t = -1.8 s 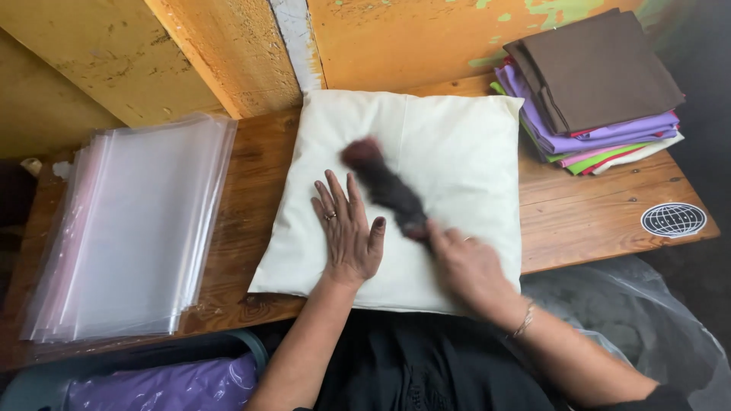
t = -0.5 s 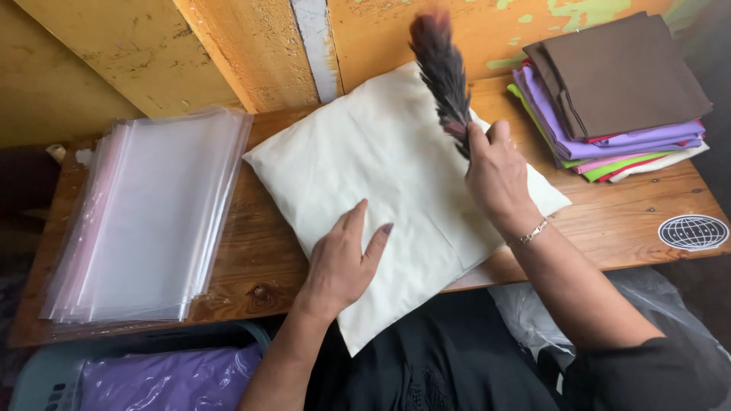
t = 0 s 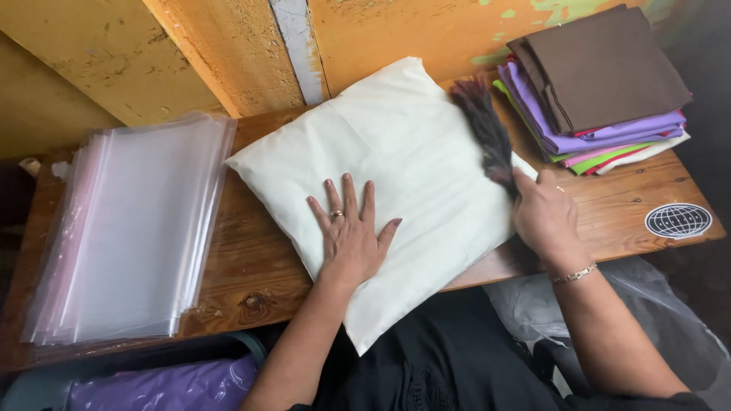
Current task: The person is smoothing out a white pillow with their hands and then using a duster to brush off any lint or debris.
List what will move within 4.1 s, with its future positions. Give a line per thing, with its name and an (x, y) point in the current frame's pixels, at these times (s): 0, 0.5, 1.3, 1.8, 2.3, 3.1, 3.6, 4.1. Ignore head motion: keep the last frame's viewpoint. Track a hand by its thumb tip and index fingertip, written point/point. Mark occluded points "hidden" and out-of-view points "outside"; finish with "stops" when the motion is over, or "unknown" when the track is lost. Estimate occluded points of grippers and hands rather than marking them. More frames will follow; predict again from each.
white square pillow: (385, 196) (390, 221) (421, 228) (408, 219) (411, 213) (406, 211) (387, 210) (403, 204)
dark feather duster: (493, 151) (414, 179) (493, 139) (516, 139) (492, 150) (520, 148) (434, 82) (368, 200)
left hand: (401, 219)/(368, 185) (396, 249)/(355, 228) (392, 231)/(361, 194) (357, 207)/(322, 190) (399, 217)/(379, 182) (395, 212)/(371, 181) (385, 209)/(352, 188) (373, 198)/(338, 172)
right hand: (522, 195)/(513, 175) (465, 210)/(455, 194) (499, 185)/(506, 183) (528, 189)/(525, 165) (518, 211)/(509, 183) (507, 183)/(529, 175) (455, 137)/(471, 123) (418, 249)/(400, 217)

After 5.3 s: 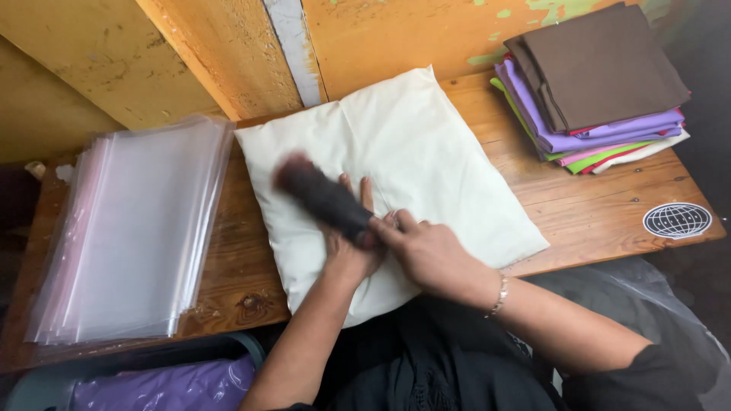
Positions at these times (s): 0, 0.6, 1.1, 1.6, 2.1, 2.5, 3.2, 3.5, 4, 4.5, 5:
white square pillow: (380, 194) (373, 192) (373, 192) (373, 192) (373, 192) (380, 201) (419, 215) (386, 225) (377, 221) (387, 229) (374, 215)
dark feather duster: (337, 209) (385, 163) (505, 145) (427, 130) (373, 155) (468, 133) (452, 225) (476, 175) (400, 158) (358, 202) (465, 125)
left hand: (379, 216)/(363, 175) (373, 219)/(331, 172) (391, 219)/(353, 176) (376, 229)/(333, 178) (395, 224)/(340, 184) (405, 234)/(374, 202) (428, 225)/(417, 176) (350, 243)/(352, 213) (406, 241)/(381, 196) (423, 255)/(407, 209) (387, 230)/(374, 192)
right hand: (399, 241)/(375, 221) (427, 231)/(410, 194) (512, 183)/(512, 177) (458, 170)/(457, 158) (421, 200)/(422, 165) (480, 174)/(487, 157) (488, 285)/(477, 255) (506, 236)/(504, 204) (442, 189)/(432, 179) (407, 248)/(402, 203) (490, 166)/(488, 149)

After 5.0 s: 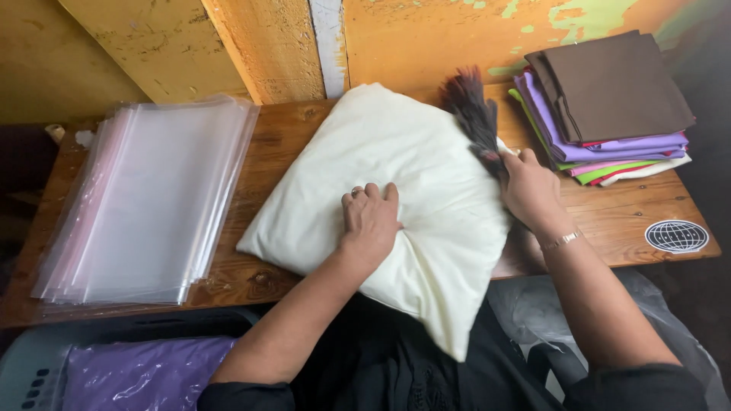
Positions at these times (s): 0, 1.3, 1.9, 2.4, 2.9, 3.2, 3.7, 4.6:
white square pillow: (388, 208) (365, 210) (365, 210) (372, 200) (391, 203) (392, 209) (405, 215) (408, 218)
dark feather duster: (480, 131) (336, 187) (390, 169) (490, 153) (410, 222) (443, 137) (362, 185) (496, 142)
left hand: (398, 225)/(388, 187) (427, 251)/(369, 183) (426, 243)/(363, 182) (385, 228)/(377, 179) (423, 234)/(407, 210) (422, 243)/(400, 204) (442, 256)/(424, 217) (407, 215)/(383, 181)
right hand: (501, 172)/(500, 157) (393, 207)/(382, 198) (434, 200)/(428, 194) (516, 200)/(522, 195) (479, 255)/(457, 234) (482, 156)/(470, 148) (411, 196)/(389, 187) (522, 198)/(514, 169)

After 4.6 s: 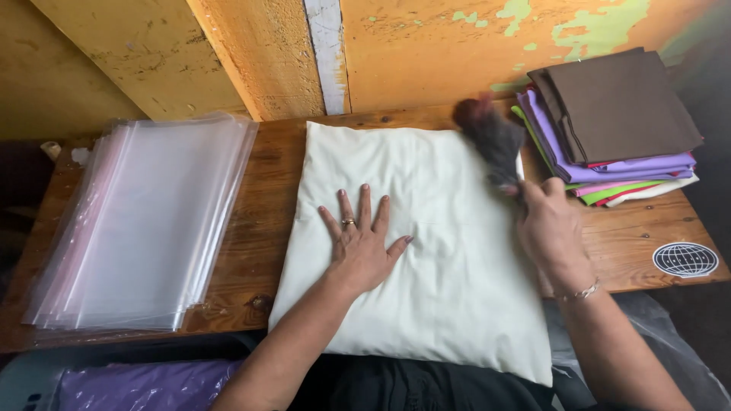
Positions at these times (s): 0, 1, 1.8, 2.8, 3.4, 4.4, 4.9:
white square pillow: (411, 243) (415, 234) (410, 230) (428, 194) (406, 224) stops
dark feather duster: (500, 158) (500, 152) (540, 164) (553, 182) (389, 230) (409, 139) (476, 162)
left hand: (409, 237)/(384, 200) (407, 233)/(380, 197) (366, 200)/(303, 174) (349, 200)/(358, 191) (438, 259)/(419, 215) (435, 261)/(420, 219) (408, 244)/(387, 209)
right hand: (527, 216)/(520, 185) (530, 189)/(523, 176) (515, 197)/(542, 203) (550, 221)/(581, 199) (475, 267)/(450, 240) (458, 156)/(451, 157) (508, 211)/(510, 214)

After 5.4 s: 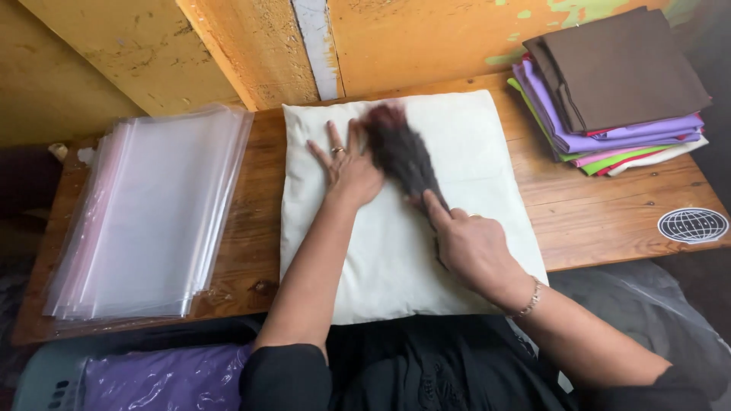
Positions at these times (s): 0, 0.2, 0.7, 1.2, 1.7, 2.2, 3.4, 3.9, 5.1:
dark feather duster: (411, 169) (487, 144) (429, 151) (377, 189) (488, 132) (522, 146) (352, 146) (429, 114) (513, 139)
left hand: (380, 162)/(369, 132) (381, 157)/(360, 135) (355, 137)/(329, 127) (360, 141)/(359, 132) (368, 145)/(342, 125) (363, 151)/(336, 131) (425, 264)/(418, 219) (421, 257)/(415, 218) (395, 231)/(369, 190)
right hand: (446, 231)/(432, 197) (496, 195)/(492, 173) (462, 201)/(459, 177) (424, 254)/(413, 217) (499, 191)/(501, 165) (525, 196)/(530, 179) (404, 151)/(383, 140) (472, 140)/(478, 148) (538, 183)/(545, 186)

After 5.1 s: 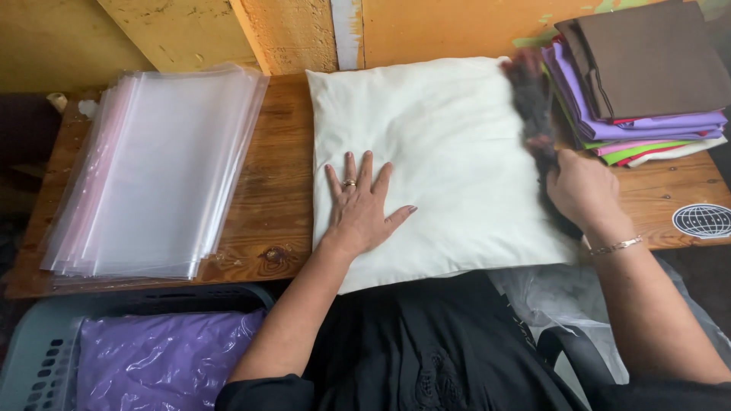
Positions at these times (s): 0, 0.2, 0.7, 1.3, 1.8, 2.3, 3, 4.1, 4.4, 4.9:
white square pillow: (432, 174) (419, 169) (388, 186) (425, 209) (425, 200) (412, 163) (428, 177) (430, 189) stops
dark feather duster: (537, 123) (535, 160) (509, 142) (508, 125) (496, 115) (489, 111) (485, 96) (387, 103) (354, 193) (473, 102)
left hand: (413, 207)/(388, 164) (386, 192)/(380, 159) (430, 199)/(393, 150) (421, 211)/(401, 173) (421, 197)/(403, 162) (414, 173)/(394, 135) (437, 210)/(413, 160) (434, 235)/(450, 203) (440, 233)/(444, 216) (443, 228)/(428, 180)
right hand: (558, 169)/(564, 173) (532, 195)/(528, 188) (528, 208)/(530, 184) (531, 166)/(525, 143) (525, 154)/(518, 135) (518, 157)/(515, 133) (515, 142)/(518, 138) (433, 103)/(420, 102) (408, 188)/(386, 180) (492, 145)/(503, 143)

